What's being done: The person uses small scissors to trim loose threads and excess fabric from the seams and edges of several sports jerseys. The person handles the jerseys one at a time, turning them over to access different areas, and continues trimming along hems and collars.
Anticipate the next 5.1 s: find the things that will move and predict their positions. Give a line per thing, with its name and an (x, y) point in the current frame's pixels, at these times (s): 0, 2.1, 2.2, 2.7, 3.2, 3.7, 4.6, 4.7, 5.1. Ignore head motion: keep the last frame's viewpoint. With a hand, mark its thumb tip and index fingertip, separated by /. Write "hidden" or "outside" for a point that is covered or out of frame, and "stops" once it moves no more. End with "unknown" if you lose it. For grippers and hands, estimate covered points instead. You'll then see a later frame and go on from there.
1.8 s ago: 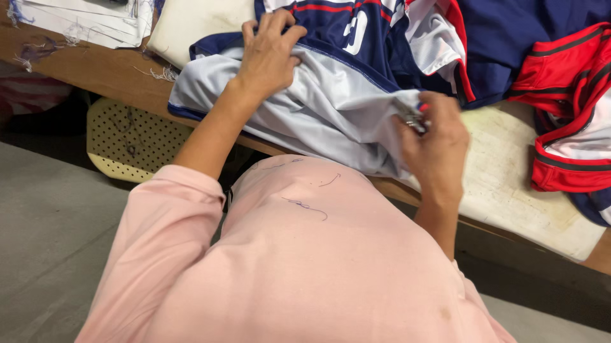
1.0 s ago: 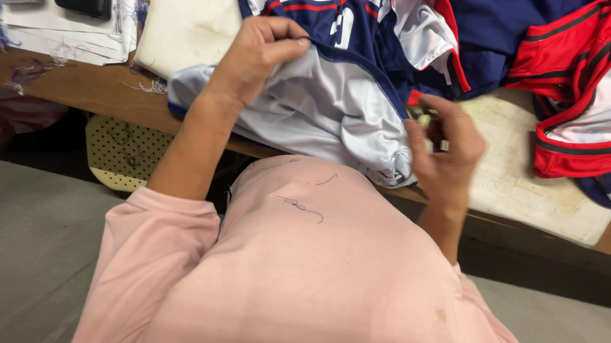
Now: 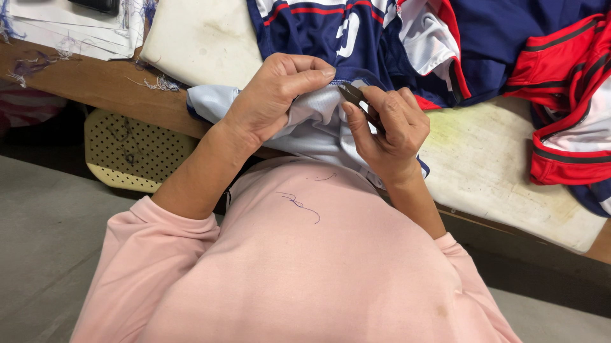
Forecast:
small thread scissors: (362, 104) (581, 131) (565, 138) (449, 118) (596, 34) (333, 68) (436, 67) (485, 50) (417, 57)
navy jersey with pale lining: (329, 67) outside outside hidden hidden hidden hidden hidden hidden
navy and red number 40 jersey: (576, 148) outside outside (419, 128) (344, 88) (365, 93) (374, 90) (383, 89) (379, 87)
right hand: (344, 97)/(360, 92) (550, 133)/(552, 136) (530, 142)/(537, 144) (413, 124)/(418, 111) (531, 28)/(540, 29) (320, 68)/(319, 75) (422, 64)/(420, 58) (455, 64)/(455, 56) (406, 59)/(414, 49)

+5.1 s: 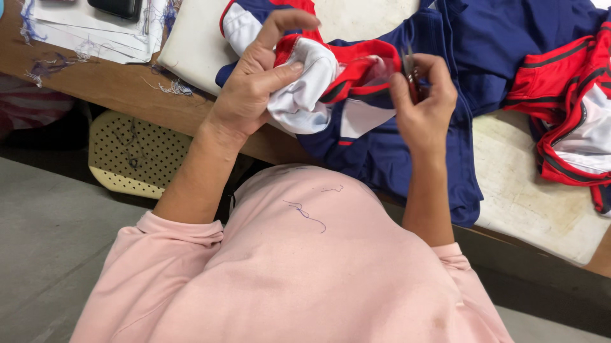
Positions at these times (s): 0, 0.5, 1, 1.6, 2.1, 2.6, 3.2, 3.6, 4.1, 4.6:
small thread scissors: (411, 74) (372, 103) (369, 107) (362, 104) (371, 93) (369, 95) (365, 83) (374, 67) (354, 89) (361, 80)
left hand: (304, 69)/(311, 25) (320, 89)/(339, 66) (335, 98)/(342, 66) (333, 101)/(341, 65) (324, 111)/(334, 49) (327, 116)/(333, 52) (340, 110)/(341, 65) (336, 85)/(329, 75) (334, 86)/(332, 80) (334, 102)/(336, 45)
right hand: (401, 76)/(409, 67) (356, 99)/(371, 94) (354, 101)/(367, 96) (351, 100)/(362, 99) (361, 90)/(371, 88) (358, 91)/(368, 92) (343, 94)/(353, 76) (362, 76)/(359, 72) (348, 93)/(347, 94) (357, 81)/(353, 80)

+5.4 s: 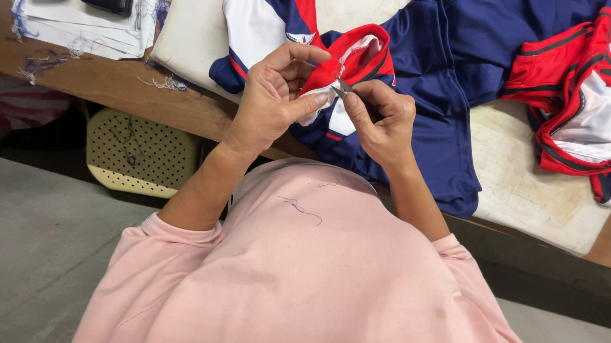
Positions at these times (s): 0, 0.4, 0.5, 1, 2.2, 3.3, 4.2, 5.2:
small thread scissors: (349, 92) (353, 93) (351, 91) (365, 77) (350, 101) (363, 96) (365, 122) (388, 122)
left hand: (328, 97)/(327, 57) (328, 95)/(326, 59) (328, 96)/(326, 61) (323, 104)/(334, 51) (335, 97)/(339, 80) (335, 97)/(338, 80) (263, 101)/(268, 88) (319, 85)/(329, 68)
right hand: (346, 92)/(348, 96) (346, 92)/(349, 95) (345, 92)/(348, 95) (347, 84)/(351, 76) (344, 100)/(360, 92) (358, 96)/(373, 94) (358, 118)/(357, 107) (378, 125)/(373, 124)

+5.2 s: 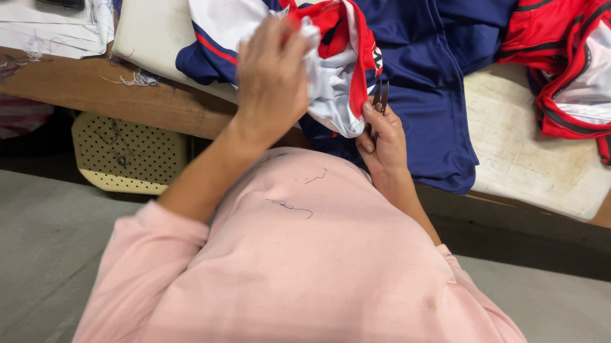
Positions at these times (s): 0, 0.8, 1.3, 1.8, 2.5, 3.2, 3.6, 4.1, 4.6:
small thread scissors: (379, 101) (452, 105) (438, 83) (428, 66) (291, 52) (351, 27) (369, 30) (424, 26) (337, 29)
navy and red number 40 jersey: (363, 81) (385, 98) (356, 66) (340, 82) (374, 81) (377, 77) (391, 80) (375, 91) (376, 98)
left hand: (301, 68)/(308, 49) (308, 84)/(331, 65) unknown
right hand: (369, 106)/(363, 104) (444, 129)/(433, 121) (504, 130)/(508, 121) (434, 73)/(435, 73) (296, 62)/(293, 45) (331, 45)/(329, 23) (353, 43)/(347, 48) (410, 36)/(403, 39) (328, 36)/(322, 23)

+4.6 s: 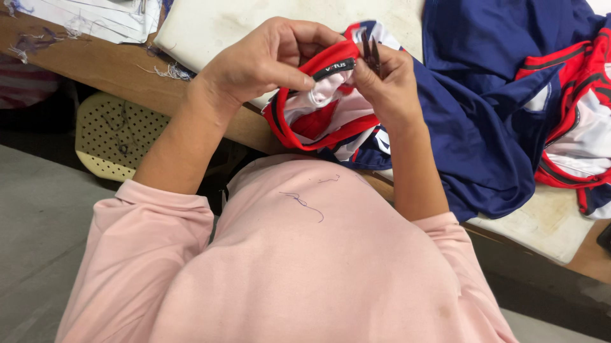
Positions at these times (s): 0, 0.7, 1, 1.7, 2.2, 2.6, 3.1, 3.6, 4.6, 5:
small thread scissors: (371, 55) (445, 41) (405, 58) (407, 71) (392, 55) (416, 66) (366, 91) (361, 89) (373, 75) (419, 45)
left hand: (300, 83)/(337, 56) (254, 84)/(264, 54) (357, 88)/(363, 64) (349, 81)/(354, 69) (347, 86)/(352, 84) (342, 92)/(349, 81) (345, 83)/(347, 72) (345, 85)/(348, 73) (336, 78)/(345, 57) (265, 24)/(251, 5)
right hand: (363, 60)/(358, 48) (441, 48)/(417, 57) (394, 64)/(382, 79) (372, 70)/(378, 64) (382, 52)/(393, 59) (404, 55)/(404, 49) (369, 91)/(369, 98) (368, 87)/(369, 97) (374, 70)/(367, 75) (405, 41)/(407, 49)

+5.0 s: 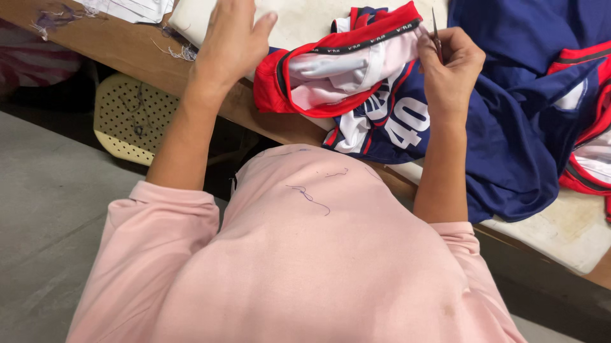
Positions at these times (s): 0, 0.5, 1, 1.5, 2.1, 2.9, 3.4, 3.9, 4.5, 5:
small thread scissors: (436, 38) (431, 46) (433, 50) (372, 102) (374, 98) (507, 148) (438, 154) (450, 126) (492, 117) (488, 47)
navy and red number 40 jersey: (406, 114) (405, 114) (406, 113) (415, 114) (417, 114) (418, 92) (414, 86) (388, 65) (368, 74) (360, 69)
left hand: (277, 16)/outside (291, 81)/(280, 52) (339, 91)/(338, 91) (340, 90)/(338, 89) (342, 95)/(337, 94) unknown
right hand: (422, 33)/(423, 42) (416, 42)/(416, 50) (421, 41)/(425, 42) (373, 98)/(364, 114) (365, 101)/(382, 99) (501, 146)/(505, 150) (430, 152)/(444, 149) (435, 117)/(441, 116) (468, 117)/(469, 122) (463, 55)/(462, 58)

